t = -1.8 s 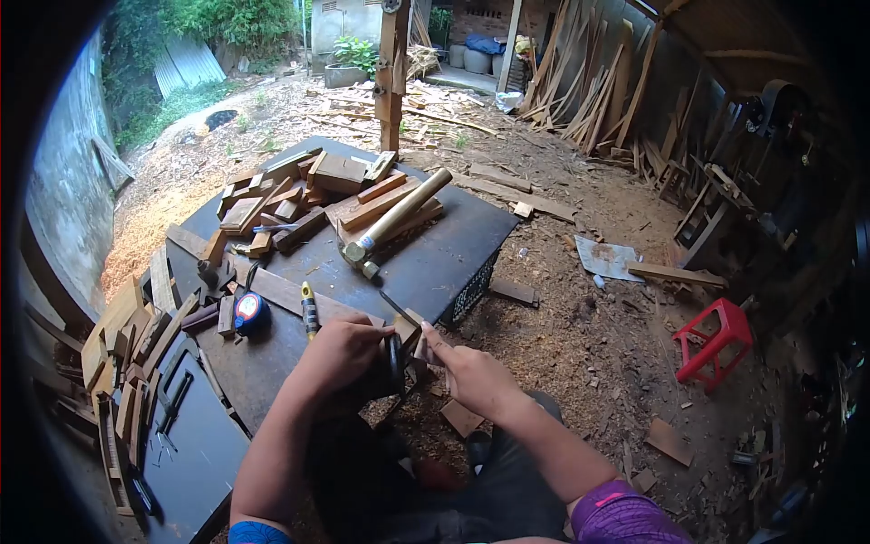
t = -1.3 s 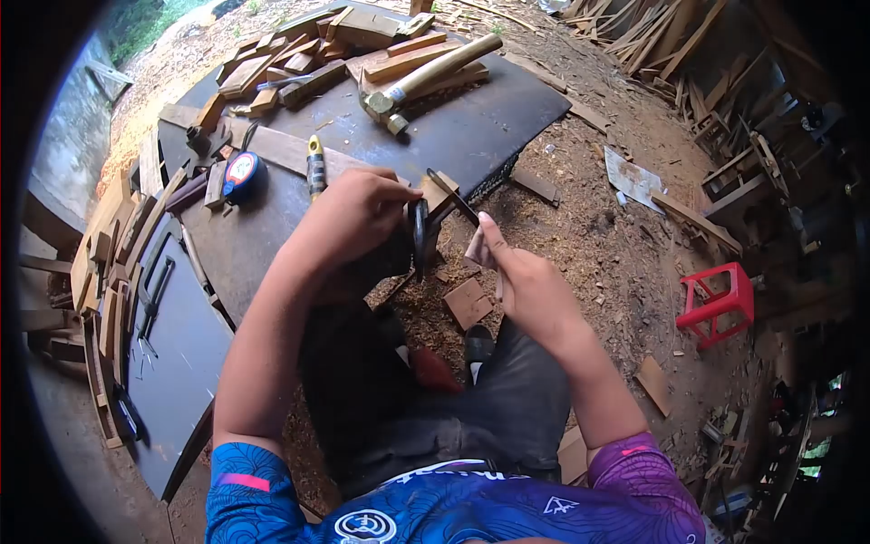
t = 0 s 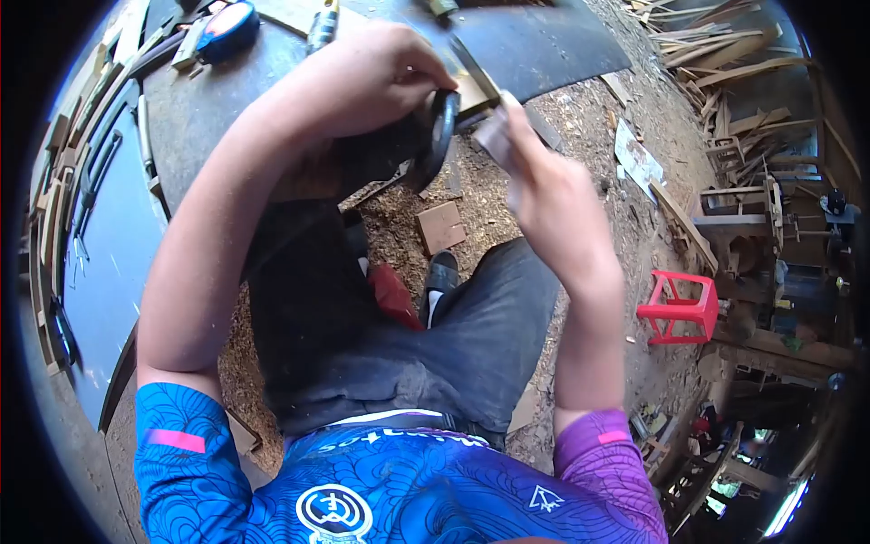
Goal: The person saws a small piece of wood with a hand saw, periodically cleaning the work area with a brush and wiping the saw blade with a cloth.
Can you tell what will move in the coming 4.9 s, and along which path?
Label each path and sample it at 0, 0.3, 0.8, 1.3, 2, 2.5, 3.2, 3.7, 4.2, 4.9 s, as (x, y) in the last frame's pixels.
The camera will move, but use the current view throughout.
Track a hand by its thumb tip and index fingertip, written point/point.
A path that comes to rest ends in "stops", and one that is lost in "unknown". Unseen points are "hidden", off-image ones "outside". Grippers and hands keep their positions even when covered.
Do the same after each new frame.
dark hacksaw blade: (480, 76) (496, 100) (482, 77) (596, 211) (518, 233) (529, 239) (524, 238) (519, 236) (527, 234) (511, 78)
pale pink cloth: (496, 140) (515, 168) (496, 141) (598, 267) (527, 268) (536, 274) (531, 272) (529, 268) (536, 275) (527, 145)
paintbrush with yellow and black handle: (322, 31) (322, 31) (322, 31) (322, 31) (230, 97) (512, 78) outside (506, 94) (539, 55) (331, 38)
left hand: (421, 88)/(448, 81) (418, 86)/(444, 78) (420, 85)/(448, 82) (402, 70)/(437, 66) (312, 105)/(261, 41) (595, 127)/(593, 110) (568, 26)/(548, 15) (594, 167)/(591, 147) (581, 139)/(555, 104) (441, 55)/(446, 43)
right hand: (520, 160)/(507, 96) (528, 179)/(519, 113) (522, 168)/(510, 99) (591, 282)/(607, 230) (532, 282)/(538, 257) (538, 288)/(545, 265) (535, 286)/(541, 264) (532, 283)/(537, 262) (535, 288)/(550, 267) (542, 162)/(539, 150)

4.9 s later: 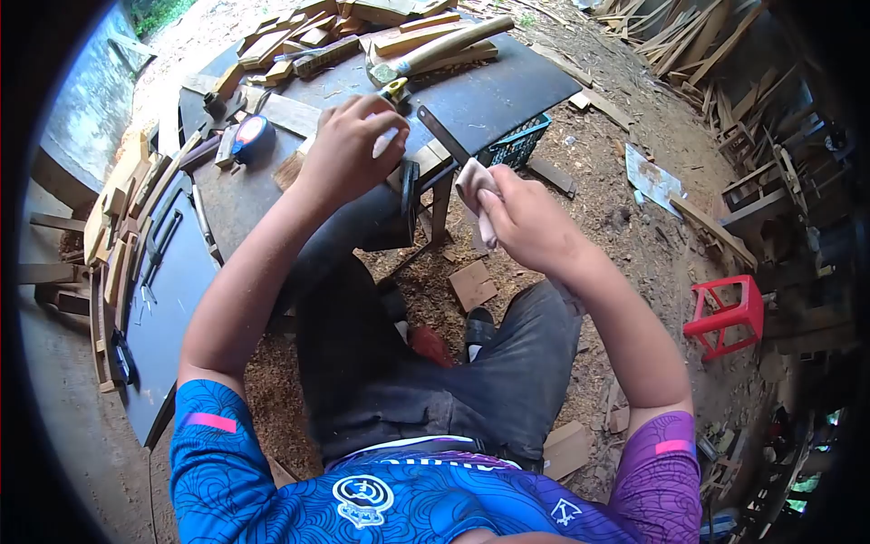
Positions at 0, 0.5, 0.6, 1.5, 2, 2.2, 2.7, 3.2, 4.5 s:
dark hacksaw blade: (447, 140) (424, 134) (423, 133) (445, 157) (439, 169) (446, 181) (431, 174) (442, 172) (430, 139)
pale pink cloth: (474, 188) (456, 174) (454, 174) (468, 196) (444, 189) (463, 209) (443, 198) (460, 205) (460, 184)
left hand: (397, 138)/(399, 127) (397, 167)/(416, 149) (398, 168)/(415, 149) (396, 167)/(416, 146) (394, 164)/(417, 147) (393, 170)/(417, 146) (401, 157)/(422, 130) (404, 153)/(418, 129) (392, 142)/(388, 82)
right hand: (486, 197)/(489, 189) (458, 179)/(471, 180) (455, 178)/(468, 180) (478, 206)/(483, 198) (476, 212)/(476, 200) (481, 220)/(484, 211) (467, 218)/(469, 205) (482, 221)/(495, 226) (471, 193)/(481, 204)

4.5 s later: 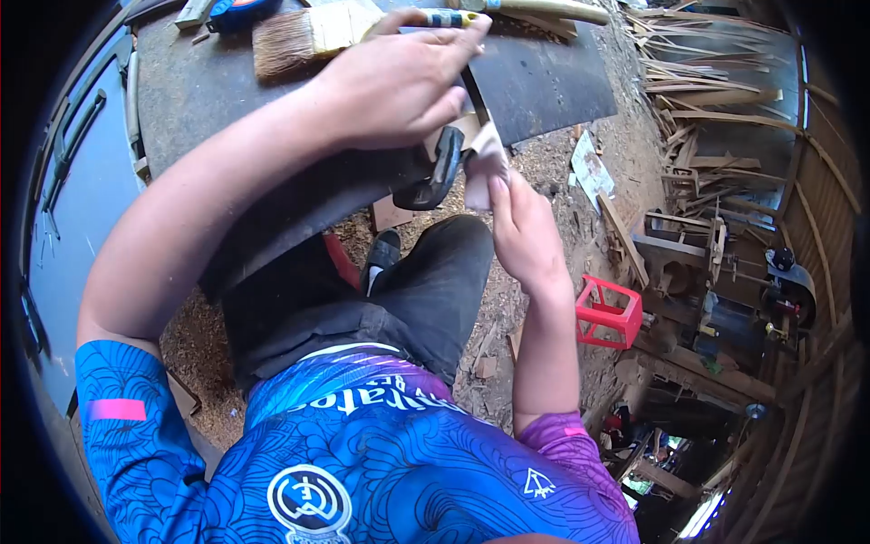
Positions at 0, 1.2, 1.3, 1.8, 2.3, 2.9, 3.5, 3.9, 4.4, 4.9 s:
dark hacksaw blade: (477, 99) (475, 91) (483, 113) (494, 140) (475, 115) (466, 106) (485, 145) (473, 96) (478, 112) (472, 94)
pale pink cloth: (485, 166) (484, 155) (490, 175) (500, 199) (483, 174) (470, 162) (482, 203) (478, 150) (485, 173) (477, 150)
left hand: (449, 94)/(491, 23) (449, 97)/(465, 53) (458, 117)/(469, 73) (469, 132)/(472, 85) (453, 114)/(476, 64) (477, 135)/(476, 69) (480, 170)/(491, 103) (466, 117)/(472, 53) (470, 130)/(485, 76) (470, 116)/(474, 56)
right hand: (496, 187)/(494, 195) (494, 178)/(491, 187) (498, 194)/(494, 201) (505, 202)/(498, 205) (497, 188)/(492, 196) (492, 190)/(484, 191) (495, 219)/(486, 221) (483, 207)/(508, 148) (501, 242)/(511, 174) (495, 231)/(503, 155)

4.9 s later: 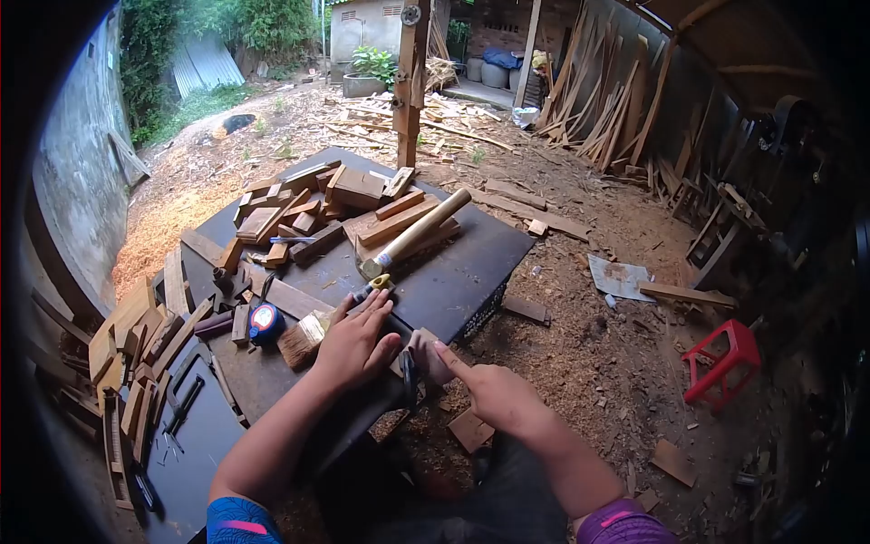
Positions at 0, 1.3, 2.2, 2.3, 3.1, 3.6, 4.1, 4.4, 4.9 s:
dark hacksaw blade: (401, 326) (402, 324) (404, 327) (424, 338) (432, 342) (437, 344) (403, 322) (433, 342) (413, 326)
pale pink cloth: (428, 355) (428, 354) (431, 356) (453, 372) (460, 375) (465, 379) (433, 353) (466, 372) (446, 358)
left hand: (401, 340)/(390, 304) (398, 338)/(393, 306) (392, 336)/(395, 307) (397, 348)/(410, 320) (392, 356)/(414, 320) (392, 355)/(412, 319) (383, 339)/(392, 305) (396, 351)/(402, 319) (386, 346)/(391, 308)
right hand: (482, 396)/(444, 347) (479, 396)/(444, 344) (479, 397)/(445, 346) (494, 407)/(459, 358) (489, 400)/(463, 362) (494, 402)/(466, 362) (477, 384)/(448, 345) (493, 390)/(463, 356) (479, 386)/(455, 349)

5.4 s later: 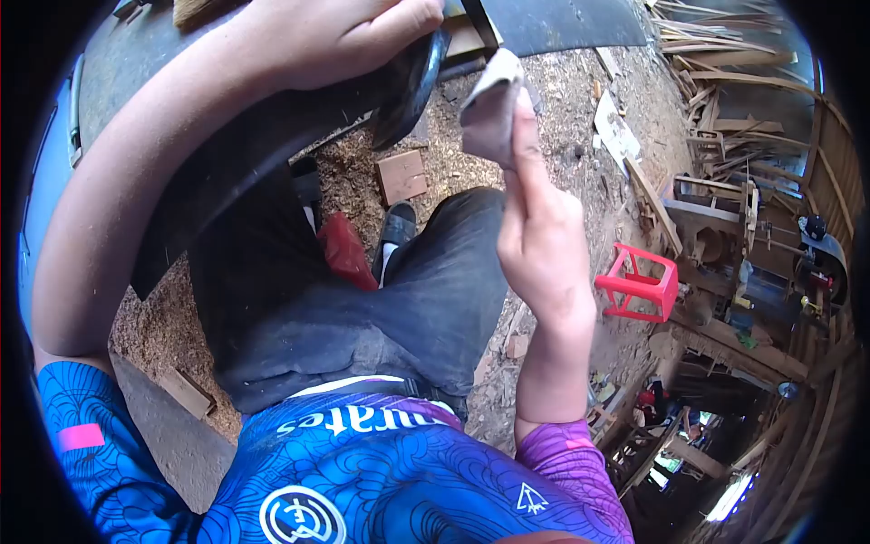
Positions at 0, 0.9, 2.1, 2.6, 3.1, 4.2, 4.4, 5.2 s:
dark hacksaw blade: (483, 26) (496, 44) (504, 54) outside (484, 18) (540, 182) (513, 187) (496, 179)
pale pink cloth: (492, 107) (521, 136) (522, 135) (496, 60) (498, 80) (535, 254) (509, 256) (498, 238)
paintbrush with yellow and black handle: (204, 10) (204, 10) (204, 10) (204, 10) (204, 10) (204, 10) (204, 10) outside
left hand: (420, 22)/outside (435, 8)/outside (434, 9)/outside outside outside (418, 1)/outside (416, 3)/outside outside
right hand: (524, 186)/(530, 107) (542, 199)/(544, 119) (538, 192)/(544, 108) (522, 144)/(527, 61) (528, 166)/(531, 84) (525, 291)/(549, 250) (499, 291)/(513, 269) (501, 268)/(510, 255)

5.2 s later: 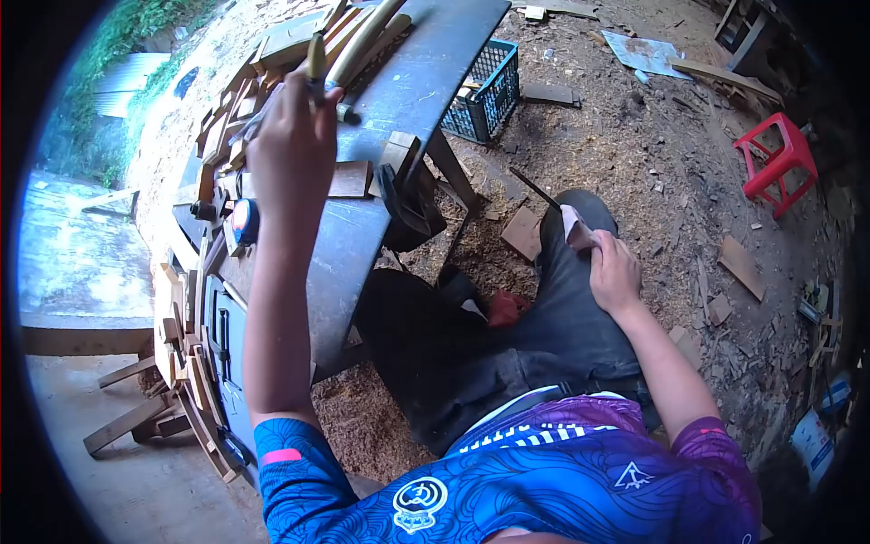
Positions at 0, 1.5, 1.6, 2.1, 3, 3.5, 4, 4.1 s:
paintbrush with yellow and black handle: (307, 95) (472, 121) (470, 125) (357, 100) (277, 176) (317, 267) (275, 253) (381, 244)
left hand: (339, 97)/(314, 93) (464, 128)/(473, 106) (462, 131)/(471, 105) (385, 111)/(374, 101) (314, 169)/(309, 166) (337, 255)/(318, 255) (320, 227)/(304, 237) (399, 233)/(392, 230)

